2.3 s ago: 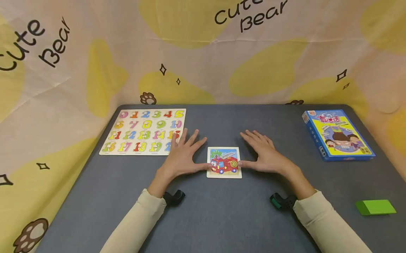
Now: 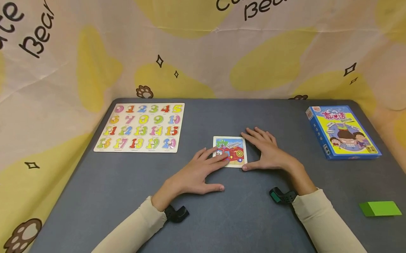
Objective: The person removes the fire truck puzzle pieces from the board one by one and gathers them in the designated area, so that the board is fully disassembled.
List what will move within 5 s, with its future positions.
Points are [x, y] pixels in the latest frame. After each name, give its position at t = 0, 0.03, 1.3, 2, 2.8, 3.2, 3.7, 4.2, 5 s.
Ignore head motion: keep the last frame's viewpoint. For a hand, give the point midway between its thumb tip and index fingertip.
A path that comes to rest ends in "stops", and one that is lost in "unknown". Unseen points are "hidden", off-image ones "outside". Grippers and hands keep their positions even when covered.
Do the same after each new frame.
right hand: [240, 150] [240, 150] [220, 143] [219, 143] [220, 143] [221, 143] [221, 143] [222, 143] [218, 142]

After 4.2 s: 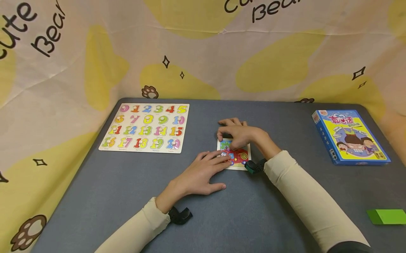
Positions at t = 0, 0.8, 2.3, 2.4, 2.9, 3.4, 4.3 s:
green and blue corner puzzle piece: [225, 145] [225, 145] [225, 144] [225, 143] [246, 126] [252, 122] [250, 115]
right hand: [226, 145] [222, 144] [222, 144] [222, 142] [243, 125] [253, 120] [251, 114]

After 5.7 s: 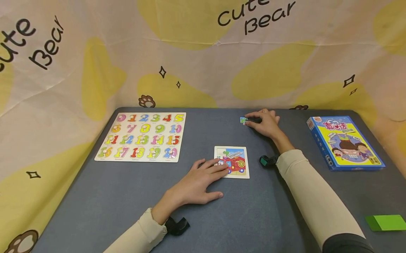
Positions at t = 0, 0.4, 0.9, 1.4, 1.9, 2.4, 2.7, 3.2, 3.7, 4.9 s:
right hand: [245, 119] [244, 119] [245, 121] [231, 149] [229, 152] stops

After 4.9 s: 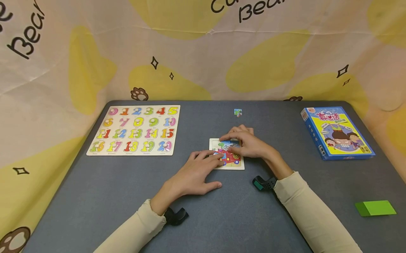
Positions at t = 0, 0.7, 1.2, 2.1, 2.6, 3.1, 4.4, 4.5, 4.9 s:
blue puzzle piece with green tab: [225, 144] [229, 140] [246, 127] [253, 114] stops
right hand: [222, 146] [225, 141] [244, 128] [251, 114] [254, 112] [253, 112] [236, 140] [234, 145] [231, 150]

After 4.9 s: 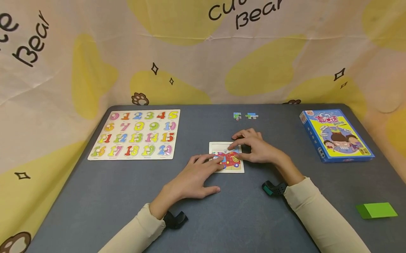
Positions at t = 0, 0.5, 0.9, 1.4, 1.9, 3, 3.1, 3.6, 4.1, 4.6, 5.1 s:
blue corner puzzle piece with ladder and red tab: [235, 149] [235, 149] [234, 149] [234, 146] [235, 147] [239, 142] [242, 141] [261, 130] [268, 121] [267, 120] [266, 117]
right hand: [230, 153] [231, 154] [231, 154] [229, 150] [231, 150] [236, 142] [239, 140] [258, 129] [267, 119] [267, 120] [265, 117]

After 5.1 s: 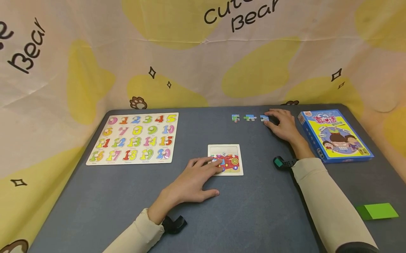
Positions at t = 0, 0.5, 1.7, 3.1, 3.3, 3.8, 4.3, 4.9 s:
left hand: [219, 181] [219, 181] [218, 182] [216, 183] [214, 177] [211, 175] stops
right hand: [264, 118] [263, 117] [266, 113] [221, 156] [220, 156] [216, 158] stops

